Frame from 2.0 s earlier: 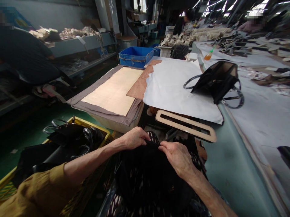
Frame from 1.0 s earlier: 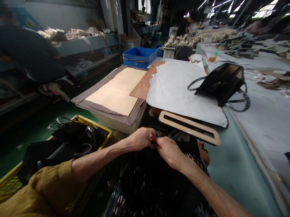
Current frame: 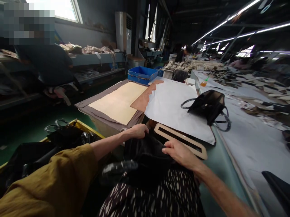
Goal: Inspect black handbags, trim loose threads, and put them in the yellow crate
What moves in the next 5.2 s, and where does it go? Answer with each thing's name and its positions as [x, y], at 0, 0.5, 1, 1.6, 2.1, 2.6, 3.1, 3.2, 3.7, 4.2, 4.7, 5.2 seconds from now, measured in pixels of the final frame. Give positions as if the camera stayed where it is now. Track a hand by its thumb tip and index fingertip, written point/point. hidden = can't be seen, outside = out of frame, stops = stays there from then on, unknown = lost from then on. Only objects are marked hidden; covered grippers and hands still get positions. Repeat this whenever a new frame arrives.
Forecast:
black handbag with plastic-wrapped handles: [147, 160] [156, 179] [157, 178] [157, 175] [156, 175] [155, 173] [153, 170] [153, 171] [152, 171] [148, 171] [145, 170] [146, 169]
left hand: [141, 136]/[148, 137] [147, 151]/[157, 148] [156, 153]/[157, 153] [158, 152]/[156, 154] [157, 151]/[155, 150] [157, 149]/[158, 148] [156, 151]/[159, 150] [156, 151]/[160, 152] [152, 154]/[159, 158] [153, 156]/[159, 159] [151, 154]/[155, 153] [142, 149]/[145, 147]
right hand: [164, 151]/[169, 158] [173, 171]/[178, 182] [173, 169]/[180, 178] [174, 169]/[182, 178] [172, 169]/[178, 179] [172, 169]/[179, 179] [172, 171]/[180, 180] [172, 171]/[180, 181] [173, 167]/[175, 176] [164, 161]/[164, 166] [159, 155]/[157, 161] [160, 155]/[163, 164]

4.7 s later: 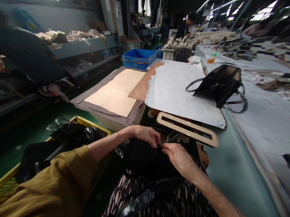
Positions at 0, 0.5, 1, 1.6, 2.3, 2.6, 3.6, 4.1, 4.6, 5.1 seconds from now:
black handbag with plastic-wrapped handles: [149, 166] [150, 165] [150, 166] [147, 167] [145, 167] [146, 168] [149, 169] [152, 169] [153, 171] [156, 175]
left hand: [155, 148]/[159, 146] [143, 145]/[148, 141] [143, 145]/[146, 145] [145, 145]/[147, 147] [135, 147]/[136, 140] [138, 144]/[141, 146] [143, 145]/[142, 149] [141, 144]/[140, 149] [139, 149]/[140, 148] [143, 154]/[143, 156]
right hand: [163, 149]/[162, 155] [165, 149]/[169, 158] [164, 150]/[168, 159] [150, 147]/[149, 152] [151, 147]/[154, 155] [151, 148]/[153, 156] [157, 150]/[161, 159] [175, 157]/[181, 167] [180, 155]/[173, 154] [186, 169]/[195, 181]

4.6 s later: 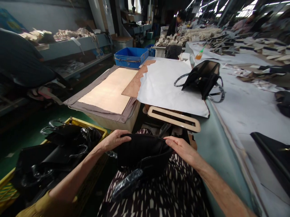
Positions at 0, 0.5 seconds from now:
left hand: [131, 138]/[132, 139] [135, 143]/[135, 145]
right hand: [167, 140]/[162, 141] [172, 152]/[180, 160]

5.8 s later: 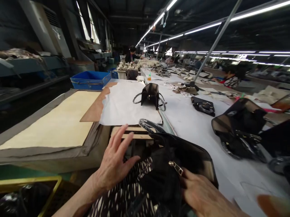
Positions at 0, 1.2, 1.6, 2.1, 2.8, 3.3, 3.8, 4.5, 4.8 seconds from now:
black handbag with gold clasp: [179, 169] [121, 181] [122, 180] [120, 181] [125, 188] [125, 189] [129, 188] [119, 189] [115, 189]
left hand: [134, 152]/[134, 133] [107, 186]/[116, 167] [112, 195]/[117, 174] [98, 186]/[89, 199] [119, 170]/[117, 174] [121, 162]/[121, 163] [124, 167]/[130, 157] [108, 170]/[114, 163] [104, 165]/[111, 157]
right hand: [176, 192]/[169, 195] [138, 172]/[138, 168] [136, 170]/[136, 168] [147, 174]/[146, 160] [150, 183]/[148, 171] [150, 192]/[147, 175] [156, 185]/[149, 173] [136, 169]/[133, 165] [134, 170]/[130, 169]

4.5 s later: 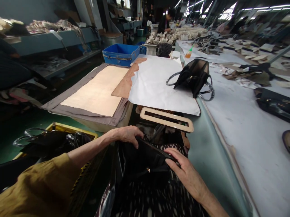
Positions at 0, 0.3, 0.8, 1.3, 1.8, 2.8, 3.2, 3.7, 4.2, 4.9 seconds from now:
left hand: [137, 147]/[142, 143] [134, 142]/[140, 137] [132, 144]/[137, 142] [138, 145]/[137, 146] [135, 145]/[134, 146] [137, 140]/[138, 143] [138, 141]/[138, 144] [139, 140]/[138, 143] [140, 140]/[140, 138] [139, 145]/[145, 135]
right hand: [167, 158]/[163, 152] [166, 159]/[159, 155] [165, 158]/[161, 151] [165, 156]/[160, 151] [158, 153]/[156, 154] [158, 149]/[157, 151] [152, 146]/[152, 150] [153, 145]/[152, 150] [153, 145]/[153, 151] [144, 144]/[142, 143]

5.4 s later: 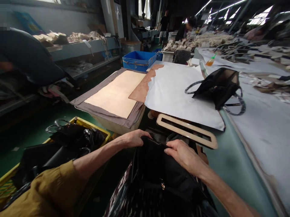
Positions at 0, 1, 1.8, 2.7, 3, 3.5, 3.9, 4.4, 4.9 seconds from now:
black handbag with gold clasp: [161, 180] [154, 174] [157, 177] [157, 181] [158, 180] [155, 174] stops
left hand: [141, 146]/[153, 144] [146, 146]/[153, 146] [148, 158]/[151, 138] [146, 151]/[152, 153] [146, 151]/[157, 143] [141, 150]/[146, 147] [144, 149]/[143, 149] [152, 163]/[151, 161] [156, 151]/[154, 152]
right hand: [168, 149]/[173, 157] [164, 145]/[163, 149] [159, 142]/[161, 146] [176, 166]/[183, 176] [176, 167]/[183, 180] [173, 162]/[177, 172] [172, 162]/[176, 171] [171, 160]/[176, 168] [172, 161]/[182, 171]

